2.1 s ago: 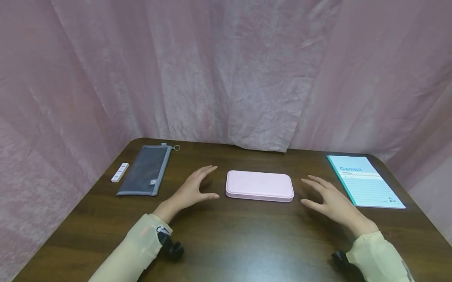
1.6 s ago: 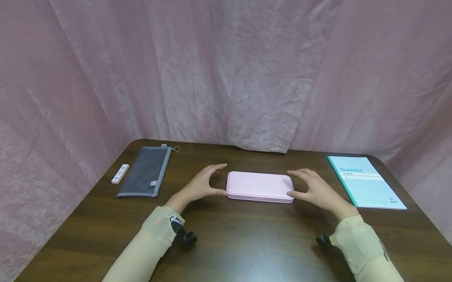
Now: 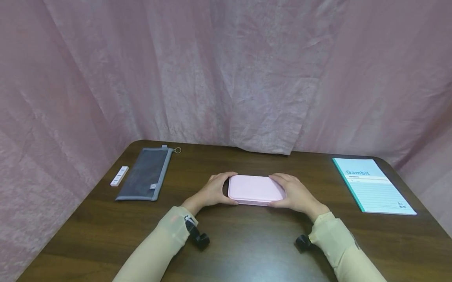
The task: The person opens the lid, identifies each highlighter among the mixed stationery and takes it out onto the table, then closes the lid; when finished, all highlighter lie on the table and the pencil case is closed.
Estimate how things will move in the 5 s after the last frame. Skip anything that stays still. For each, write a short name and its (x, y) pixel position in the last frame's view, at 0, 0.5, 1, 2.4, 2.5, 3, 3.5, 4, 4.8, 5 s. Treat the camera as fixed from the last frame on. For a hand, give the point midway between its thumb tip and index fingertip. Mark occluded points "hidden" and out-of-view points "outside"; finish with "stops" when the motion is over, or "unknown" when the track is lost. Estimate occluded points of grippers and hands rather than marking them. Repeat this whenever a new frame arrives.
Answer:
right hand: (266, 189) (266, 190) (266, 187) (272, 168) (272, 167) (274, 160) (275, 157) (278, 155) (273, 157) (271, 160)

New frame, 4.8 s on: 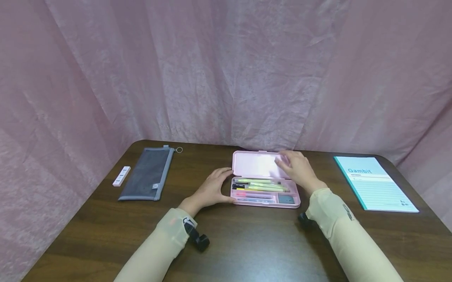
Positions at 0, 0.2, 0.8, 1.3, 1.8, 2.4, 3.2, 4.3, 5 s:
right hand: (275, 156) (274, 159) (271, 165) (271, 164) (280, 160) (286, 166) (280, 189) (276, 191) (277, 191)

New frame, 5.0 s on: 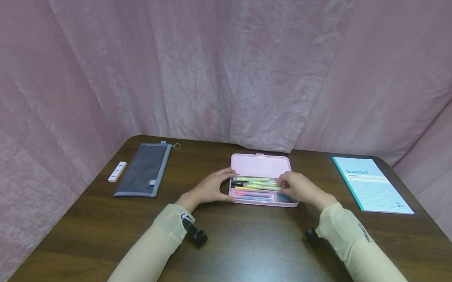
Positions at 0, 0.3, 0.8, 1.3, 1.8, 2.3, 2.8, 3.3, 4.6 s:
pale yellow-green highlighter: (265, 187) (265, 186) (273, 180) (282, 177) (300, 176) (312, 181) (317, 188) stops
right hand: (276, 190) (278, 189) (286, 183) (299, 180) (315, 181) (325, 187) (330, 194) (330, 196) (322, 176)

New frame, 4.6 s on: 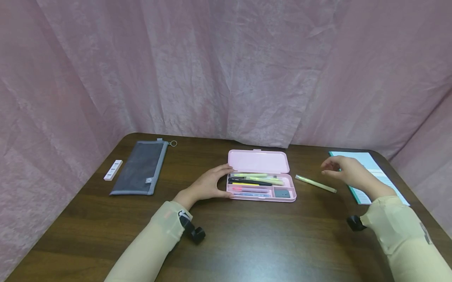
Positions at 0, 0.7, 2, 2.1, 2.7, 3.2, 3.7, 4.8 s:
pale yellow-green highlighter: (266, 180) (266, 180) (266, 180) (266, 180) (264, 181) (265, 180) (272, 175) (307, 173)
right hand: (319, 171) (291, 172) (274, 184) (274, 185) (274, 185) (275, 183) (286, 178) (318, 179)

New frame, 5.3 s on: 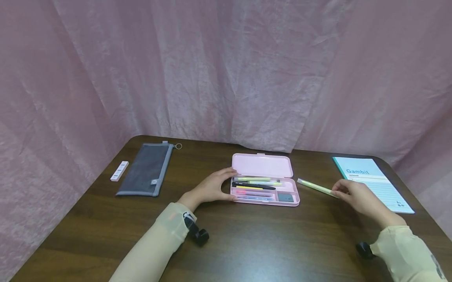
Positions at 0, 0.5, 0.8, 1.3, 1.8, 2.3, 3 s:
right hand: (328, 193) (328, 197) (327, 197) (328, 199) (329, 198) (325, 187) (304, 173)

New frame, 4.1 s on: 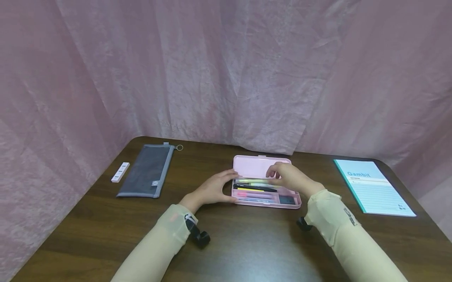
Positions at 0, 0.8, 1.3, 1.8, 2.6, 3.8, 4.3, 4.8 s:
pale yellow-green highlighter: (255, 181) (253, 181) (254, 181) (255, 180) (267, 176) (297, 179) (313, 187) (317, 195)
right hand: (265, 180) (260, 183) (261, 184) (263, 183) (277, 179) (307, 184) (317, 191) (324, 200)

